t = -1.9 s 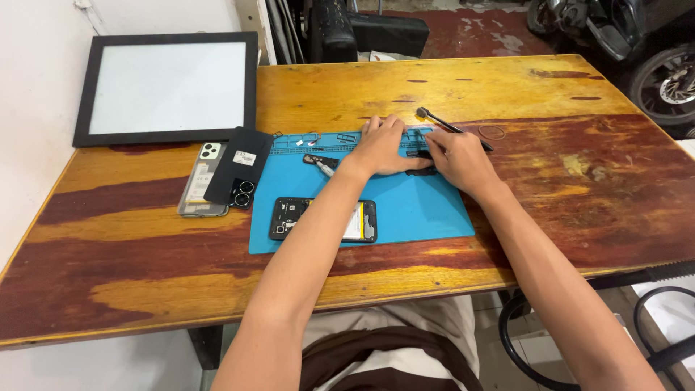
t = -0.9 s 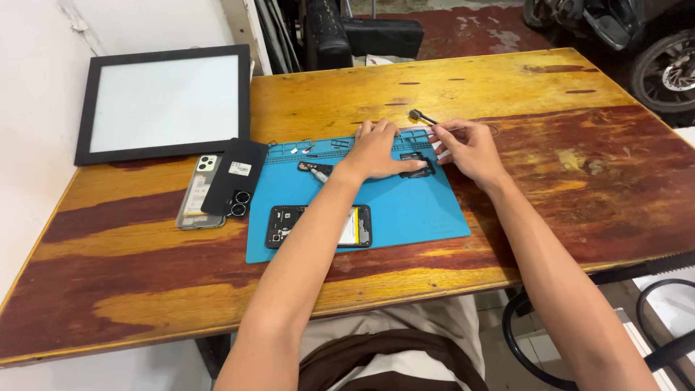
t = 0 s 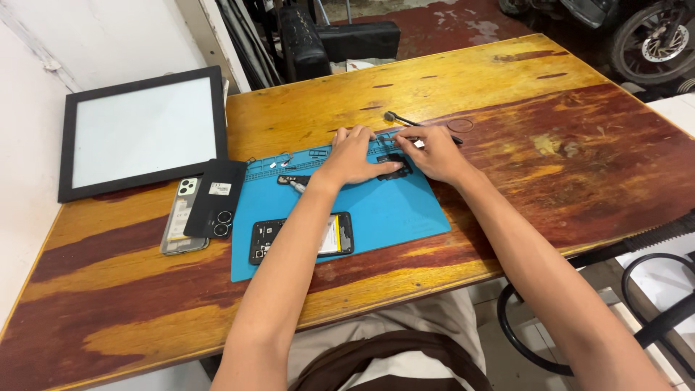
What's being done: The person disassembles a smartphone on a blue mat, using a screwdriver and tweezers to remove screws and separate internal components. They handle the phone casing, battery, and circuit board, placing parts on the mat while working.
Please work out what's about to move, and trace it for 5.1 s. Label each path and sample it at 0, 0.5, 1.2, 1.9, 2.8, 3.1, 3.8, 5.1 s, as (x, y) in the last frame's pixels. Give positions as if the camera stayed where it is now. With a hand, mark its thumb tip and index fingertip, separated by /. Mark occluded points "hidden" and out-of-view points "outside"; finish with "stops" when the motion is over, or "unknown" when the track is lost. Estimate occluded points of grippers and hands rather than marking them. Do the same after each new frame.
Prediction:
right hand: (400, 140)/(397, 138) (388, 159)/(390, 156) (398, 148)/(391, 140) (391, 148)/(384, 139) (415, 141)/(406, 135) (412, 145)/(401, 141) (406, 145)/(394, 142) (392, 159)/(398, 152)

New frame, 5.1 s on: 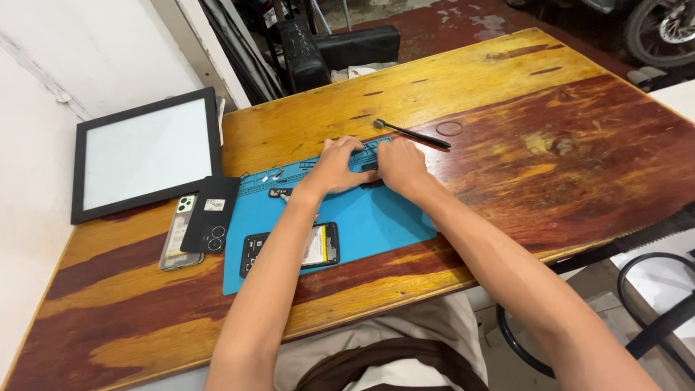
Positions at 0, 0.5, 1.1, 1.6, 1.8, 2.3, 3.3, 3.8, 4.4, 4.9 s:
thin metal pry tool: hidden (389, 149) (380, 147) (384, 147) (383, 148) (386, 109) (404, 129) (401, 130) (386, 121) (378, 124)
right hand: (383, 167)/(388, 159) (396, 153)/(389, 151) (390, 150)/(381, 150) (392, 151)/(385, 145) (387, 151)/(381, 146) (393, 114)/(394, 123) (399, 123)/(397, 131) (398, 125)/(398, 135) (387, 113)/(385, 120) (380, 115)/(375, 123)

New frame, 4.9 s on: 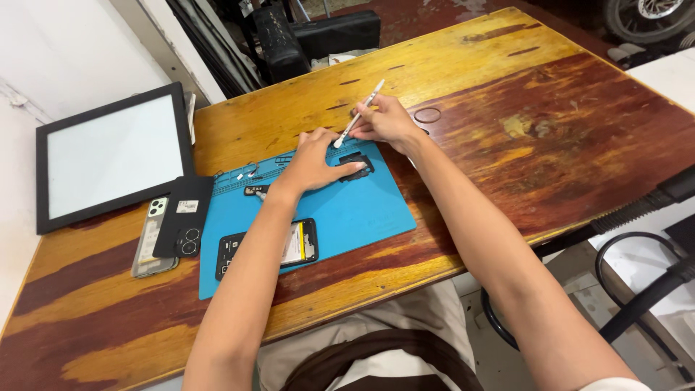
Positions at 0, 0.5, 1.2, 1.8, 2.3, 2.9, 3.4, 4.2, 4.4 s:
thin metal pry tool: (359, 113) (379, 104) (375, 99) (376, 120) (390, 93) (368, 146) (348, 192) stops
black cleaning brush: (367, 120) (367, 120) (367, 120) (367, 120) (367, 120) (367, 120) (378, 123) (308, 159) (345, 150)
left hand: (360, 171)/(341, 141) (359, 171)/(342, 139) (361, 172)/(340, 137) (336, 149)/(332, 138) (222, 68)/(239, 92) (246, 159)/(248, 164) (244, 172)/(239, 172) (275, 193)/(261, 175) (275, 191)/(262, 176)
right hand: (359, 103)/(354, 112) (378, 95)/(376, 103) (371, 94)/(378, 98) (388, 119)/(374, 106) (391, 109)/(387, 90) (373, 137)/(374, 132) (397, 130)/(403, 120) (323, 156)/(343, 154) (357, 146)/(378, 144)

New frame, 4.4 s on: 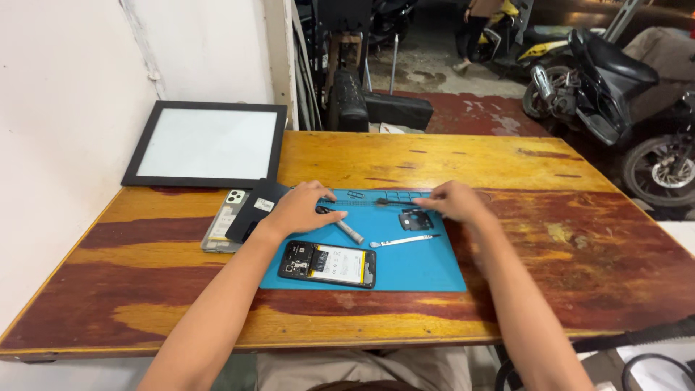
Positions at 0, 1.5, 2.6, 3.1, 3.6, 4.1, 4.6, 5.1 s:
black cleaning brush: (412, 203) (401, 199) (441, 194) (460, 179) (411, 205) (403, 215) stops
silver screwdriver: (347, 229) (347, 229) (347, 229) (347, 229) (346, 213) (346, 221) (351, 225) (394, 207)
narrow black phone speaker module: (325, 210) (325, 210) (325, 210) (325, 210) (328, 211) (326, 222) (330, 220) (375, 216)
left hand: (342, 218)/(330, 201) (343, 218)/(330, 202) (342, 219)/(331, 201) (336, 220)/(330, 208) (332, 218)/(329, 213) (335, 224)/(321, 212) (313, 225)/(315, 212) (355, 232)/(343, 212)
right hand: (416, 204)/(431, 208) (416, 187)/(425, 193) (451, 182)/(460, 188) (475, 177)/(481, 187) (426, 206)/(428, 201) (366, 221)/(361, 196) (371, 230)/(364, 219) (411, 187)/(407, 196)

